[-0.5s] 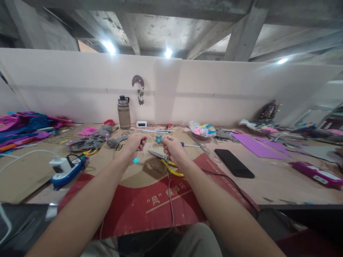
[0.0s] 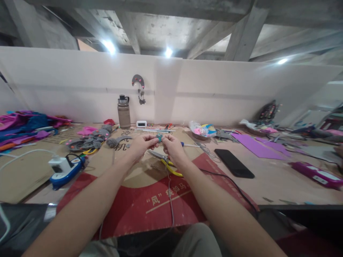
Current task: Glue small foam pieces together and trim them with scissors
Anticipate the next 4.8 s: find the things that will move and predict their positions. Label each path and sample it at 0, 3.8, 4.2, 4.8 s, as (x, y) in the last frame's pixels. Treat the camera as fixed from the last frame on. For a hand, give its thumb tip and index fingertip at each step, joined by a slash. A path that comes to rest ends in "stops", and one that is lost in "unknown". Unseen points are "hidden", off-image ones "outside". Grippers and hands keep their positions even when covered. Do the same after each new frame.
teal foam piece wrapped with gray yarn: (159, 138) (147, 135) (148, 134) (154, 138)
blue hot glue gun: (182, 144) hidden (180, 128) (174, 143)
left hand: (159, 140)/(159, 141) (147, 134)/(148, 134) (147, 132)/(148, 131) (153, 136)/(154, 135)

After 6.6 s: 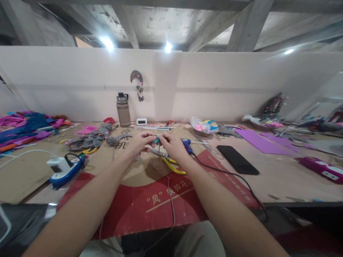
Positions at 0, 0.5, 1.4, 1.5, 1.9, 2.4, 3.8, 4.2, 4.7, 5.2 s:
left hand: (158, 137)/(156, 137) (155, 137)/(156, 139) (158, 138)/(157, 138) (159, 138)/(158, 139) (159, 137)/(157, 140) (160, 139)/(158, 140) (160, 138)/(160, 136) (162, 140)/(162, 137) (160, 136)/(163, 137) (161, 136)/(162, 140)
right hand: (160, 137)/(160, 143) (160, 138)/(159, 143) (161, 138)/(161, 139) (161, 138)/(162, 139) (161, 137)/(162, 137) (160, 137)/(161, 137) (165, 134)/(164, 139) (165, 135)/(165, 139) (167, 138)/(168, 140) (164, 136)/(163, 139)

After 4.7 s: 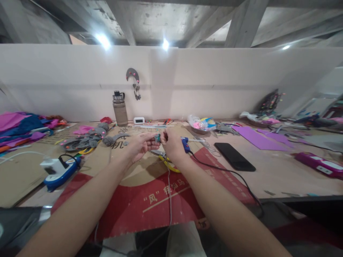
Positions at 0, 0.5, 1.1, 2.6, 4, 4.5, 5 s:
teal foam piece wrapped with gray yarn: (158, 138) (156, 141) (154, 141) (153, 142) (141, 128) (135, 128) (135, 127)
blue hot glue gun: (185, 143) (185, 143) (185, 143) (185, 143) hidden (157, 128) (156, 129)
left hand: (156, 135)/(159, 136) (157, 136)/(158, 139) (155, 138)/(155, 141) (154, 139)/(153, 142) (141, 129)/(138, 130) (135, 128)/(132, 130) (137, 128)/(132, 130)
right hand: (164, 137)/(164, 139) (160, 135)/(159, 138) (157, 135)/(159, 140) (156, 140)/(155, 140) unknown

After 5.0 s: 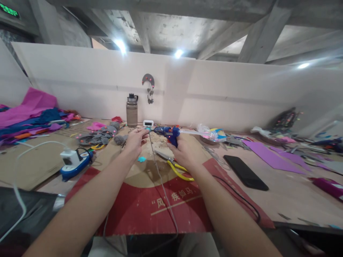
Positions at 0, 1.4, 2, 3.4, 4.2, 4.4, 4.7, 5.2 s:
teal foam piece wrapped with gray yarn: (148, 128) (148, 129) (154, 130) (169, 141) (168, 142) (168, 141) (166, 144) (166, 139)
blue hot glue gun: (170, 133) (169, 134) (180, 147) (191, 149) stops
left hand: (150, 130)/(145, 131) (150, 129)/(146, 130) (156, 133)/(151, 132) (168, 137)/(170, 139) (167, 141)/(167, 136) (167, 141)/(168, 138) (167, 141)/(166, 142) (165, 140)/(164, 140)
right hand: (169, 142)/(168, 135) (170, 143)/(169, 137) (183, 143)/(186, 142) (175, 135)/(173, 143) (171, 137)/(171, 146) (170, 137)/(171, 145) (168, 139)/(169, 147) (169, 137)/(172, 149)

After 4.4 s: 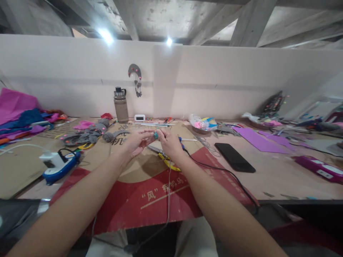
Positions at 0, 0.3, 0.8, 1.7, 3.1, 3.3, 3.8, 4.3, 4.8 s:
right hand: (158, 130)/(160, 139) (156, 133)/(158, 141) (156, 130)/(160, 142) (157, 129)/(161, 143) (159, 128)/(159, 135) (156, 132)/(157, 135) (157, 134)/(158, 137) (160, 131)/(160, 132) (159, 131)/(160, 136)

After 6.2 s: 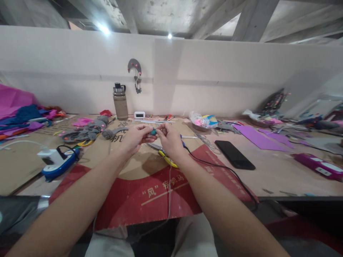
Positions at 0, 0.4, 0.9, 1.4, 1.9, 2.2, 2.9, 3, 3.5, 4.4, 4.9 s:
teal foam piece wrapped with gray yarn: (153, 132) (155, 131) (154, 132) (154, 133) (155, 132) (156, 132) (155, 135) (155, 136) (152, 133) (131, 118) (132, 117)
blue hot glue gun: (181, 138) (181, 138) (181, 138) (181, 138) (181, 138) (181, 138) (181, 138) (181, 138) (181, 138) (181, 138) (169, 136)
left hand: (154, 128)/(153, 130) (154, 127)/(155, 129) (155, 129)/(155, 130) (156, 129)/(154, 132) (155, 129)/(156, 131) (156, 129)/(157, 130) (155, 131)/(156, 133) (157, 134)/(156, 135) (154, 131)/(153, 133) (130, 116)/(129, 116) (129, 115)/(130, 115)
right hand: (158, 131)/(158, 131) (159, 128)/(159, 131) (159, 130)/(160, 132) (158, 131)/(160, 134) (158, 129)/(159, 130) (158, 130)/(160, 131) (157, 134)/(158, 135) (156, 134)/(158, 136) (155, 133)/(157, 130) (155, 133)/(154, 138) (171, 132)/(172, 136)

